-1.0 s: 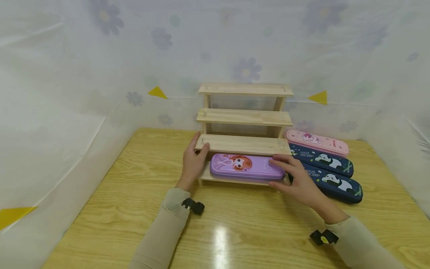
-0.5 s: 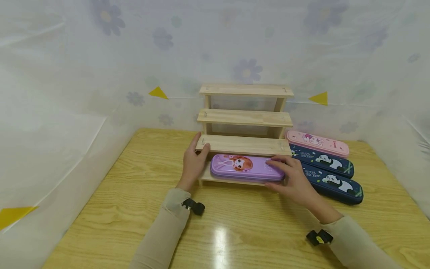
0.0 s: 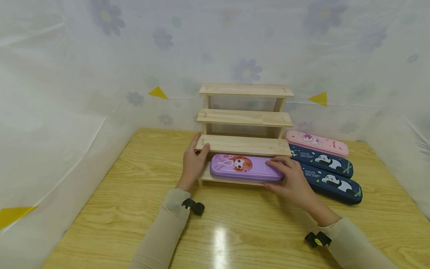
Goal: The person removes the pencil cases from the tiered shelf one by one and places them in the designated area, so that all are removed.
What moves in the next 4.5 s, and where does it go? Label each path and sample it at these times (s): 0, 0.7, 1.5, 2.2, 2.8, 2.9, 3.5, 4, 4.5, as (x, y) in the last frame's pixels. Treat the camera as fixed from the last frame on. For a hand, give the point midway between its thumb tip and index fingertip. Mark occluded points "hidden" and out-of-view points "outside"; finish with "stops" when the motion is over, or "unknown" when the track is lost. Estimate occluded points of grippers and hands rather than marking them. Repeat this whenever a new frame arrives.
purple pencil case with cartoon girl: (247, 167) (245, 169) (245, 169) (245, 169) (251, 171) (254, 170) (279, 173) (295, 180) (310, 186)
right hand: (267, 175) (265, 177) (259, 176) (257, 175) (265, 176) (269, 177) (294, 181) (310, 188) (323, 194)

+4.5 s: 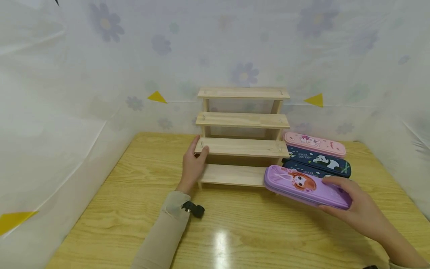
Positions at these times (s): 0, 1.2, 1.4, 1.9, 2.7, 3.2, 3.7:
purple pencil case with cartoon girl: (308, 186) (337, 197) (338, 202) (331, 203) (329, 204) stops
right hand: (322, 194) (353, 205) (354, 209) (346, 210) (342, 208) (333, 194) (320, 174)

